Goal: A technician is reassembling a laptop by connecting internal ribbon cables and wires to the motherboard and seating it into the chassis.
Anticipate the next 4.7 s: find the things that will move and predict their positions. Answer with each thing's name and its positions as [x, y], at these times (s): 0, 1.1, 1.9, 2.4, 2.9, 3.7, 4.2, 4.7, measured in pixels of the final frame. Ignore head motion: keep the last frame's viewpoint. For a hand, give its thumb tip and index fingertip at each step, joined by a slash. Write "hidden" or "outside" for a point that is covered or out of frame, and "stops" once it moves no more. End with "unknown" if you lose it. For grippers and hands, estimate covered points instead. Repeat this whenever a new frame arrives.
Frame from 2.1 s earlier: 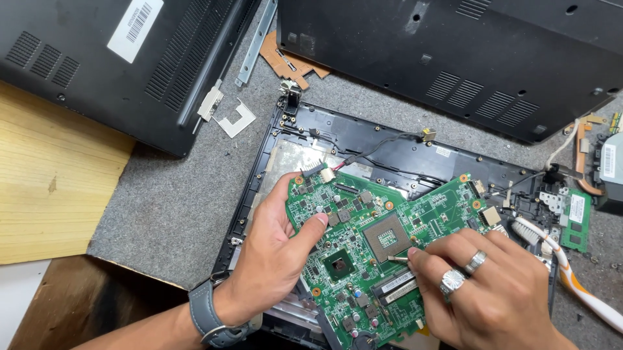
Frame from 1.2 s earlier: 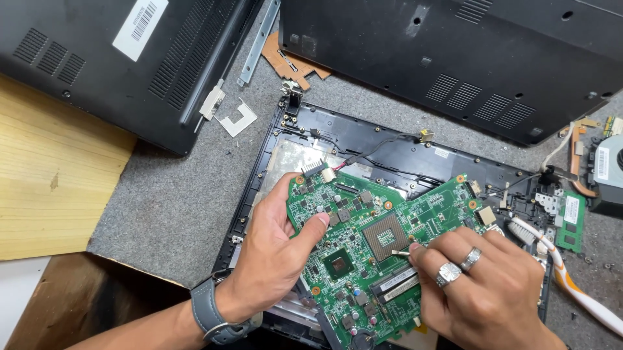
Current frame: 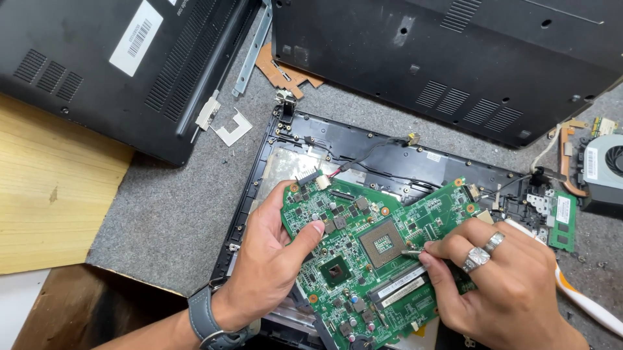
small metal screwdriver: [415, 253] [399, 237] [408, 252] [411, 243] [396, 232] stops
right hand: [422, 247]/[433, 258] [409, 233]/[430, 258] [417, 244]/[438, 267] [424, 237]/[438, 259] [403, 227]/[421, 252] [408, 227]/[423, 251] [408, 227]/[420, 247] [410, 228]/[423, 251]

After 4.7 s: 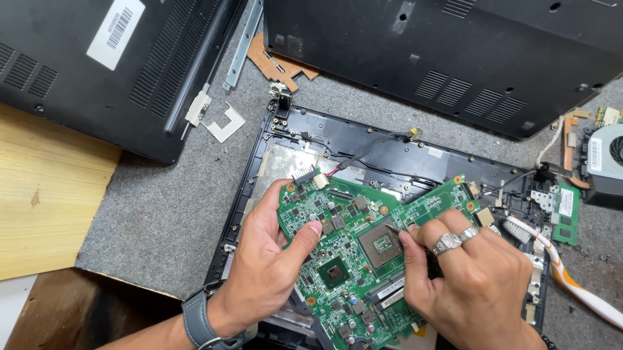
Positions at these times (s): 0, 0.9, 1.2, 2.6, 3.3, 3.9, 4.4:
small metal screwdriver: [396, 230] [401, 228] [399, 229] [399, 229] [401, 237] [409, 250] [414, 256]
right hand: [410, 225]/[424, 249] [413, 223]/[426, 246] [412, 224]/[423, 246] [413, 224]/[429, 250] [415, 231]/[431, 256] [419, 246]/[434, 267] [427, 250]/[439, 272]

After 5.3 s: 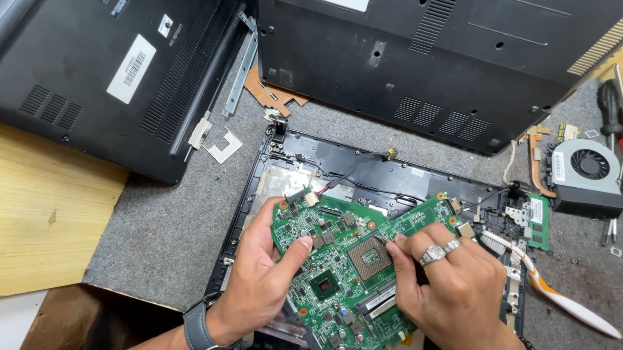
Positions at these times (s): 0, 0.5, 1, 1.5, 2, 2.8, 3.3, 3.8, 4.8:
small metal screwdriver: [385, 241] [383, 243] [388, 252] [395, 263] [400, 269] [387, 242] [386, 241] [386, 241] [386, 247]
right hand: [395, 237]/[409, 260] [393, 239]/[407, 258] [397, 248]/[414, 271] [404, 259]/[422, 279] [409, 262]/[426, 282] [396, 238]/[412, 257] [394, 236]/[412, 258] [396, 237]/[414, 259] [397, 243]/[417, 267]

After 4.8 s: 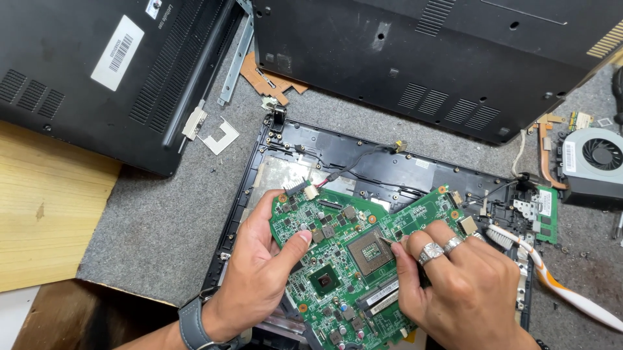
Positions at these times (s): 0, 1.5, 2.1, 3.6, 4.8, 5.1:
small metal screwdriver: [388, 242] [388, 235] [388, 239] [394, 255] stops
left hand: [311, 225]/[315, 200] [309, 227]/[310, 200] [312, 227]/[310, 200] [308, 229]/[300, 196] [347, 271]/[373, 239] [346, 271]/[373, 236]
right hand: [400, 237]/[420, 262] [397, 232]/[413, 251] [400, 235]/[420, 258] [420, 271]/[406, 251] [410, 272]/[402, 264] [407, 271]/[398, 266]

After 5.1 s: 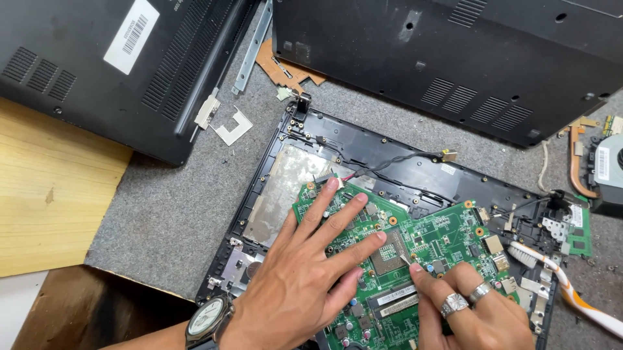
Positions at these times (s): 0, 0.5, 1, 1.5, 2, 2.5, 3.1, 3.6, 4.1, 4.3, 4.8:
small metal screwdriver: [406, 262] [404, 256] [402, 256] [404, 257] [407, 246] [406, 234] [407, 236] [408, 234] [414, 250] [409, 242] [404, 244]
right hand: [421, 275]/[411, 270] [415, 277]/[409, 267] [414, 274]/[408, 264] [416, 277]/[411, 265] [441, 241]/[414, 235] [429, 229]/[411, 228] [429, 230]/[410, 232] [429, 229]/[411, 232] [435, 238]/[414, 247] [433, 233]/[411, 241] [426, 232]/[406, 238]

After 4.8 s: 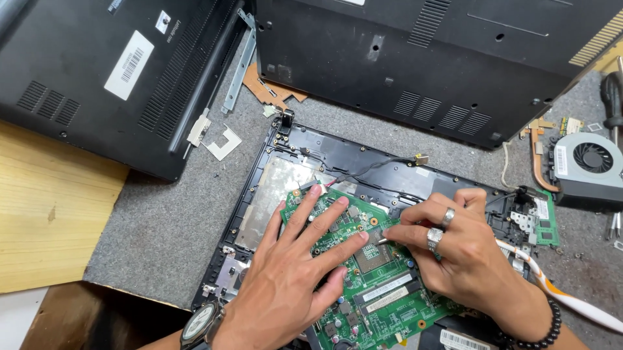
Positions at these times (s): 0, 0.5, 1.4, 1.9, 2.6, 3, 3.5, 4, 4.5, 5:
small metal screwdriver: [384, 241] [384, 231] [383, 236] [386, 243] [391, 255] [396, 226] [387, 232] [390, 235] [395, 249] [386, 231]
right hand: [403, 229]/[385, 236] [389, 224]/[390, 230] [388, 225]/[386, 231] [389, 230]/[391, 241] [393, 242]/[392, 250] [399, 215]/[400, 224] [396, 219]/[391, 229] [399, 221]/[393, 234] [402, 234]/[398, 245] [391, 221]/[391, 229]

